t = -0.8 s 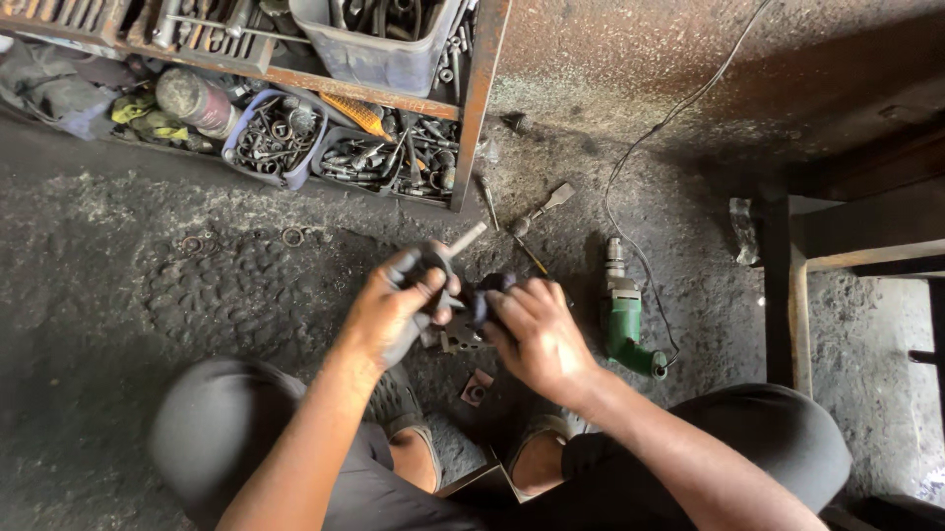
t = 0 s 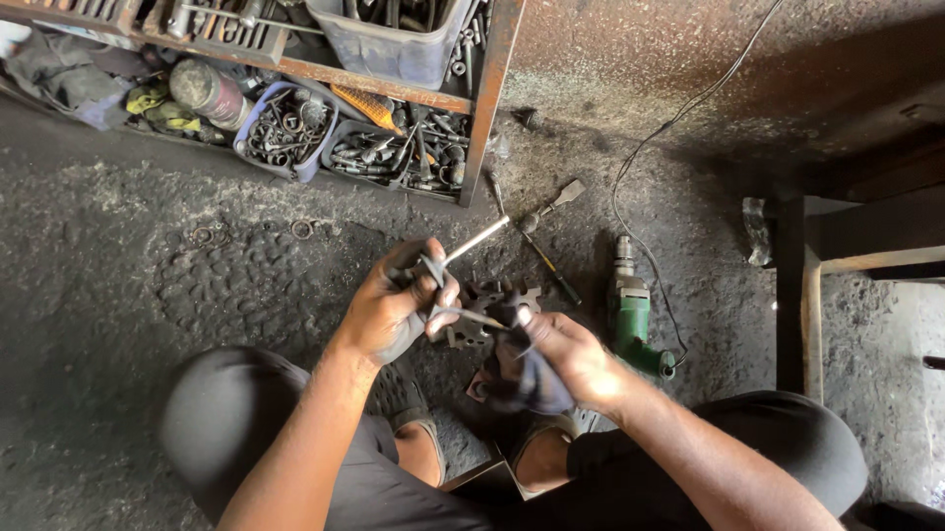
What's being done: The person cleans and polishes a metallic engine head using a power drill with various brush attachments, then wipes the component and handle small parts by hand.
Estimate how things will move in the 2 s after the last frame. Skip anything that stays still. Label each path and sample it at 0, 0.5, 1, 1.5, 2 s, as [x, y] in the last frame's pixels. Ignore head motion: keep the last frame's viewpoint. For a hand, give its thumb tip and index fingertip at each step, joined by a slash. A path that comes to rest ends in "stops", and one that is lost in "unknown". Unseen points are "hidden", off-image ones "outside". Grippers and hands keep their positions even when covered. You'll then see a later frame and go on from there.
metal engine valve: [461, 249] [478, 308] [471, 337] [457, 272] [496, 300]
metal engine valve: [461, 313] [478, 366] [458, 384] [462, 317] [495, 325]
dark blue rag: [524, 369] [582, 263] [514, 334] [515, 361] [507, 382]
left hand: [425, 277]/[435, 255] [463, 308]/[480, 311] [451, 343]/[462, 346] [444, 286]/[463, 276] [486, 325]/[505, 302]
right hand: [528, 313]/[515, 336] [520, 322]/[521, 294] [514, 351]/[521, 326] [503, 330]/[507, 304] [491, 349]/[485, 322]

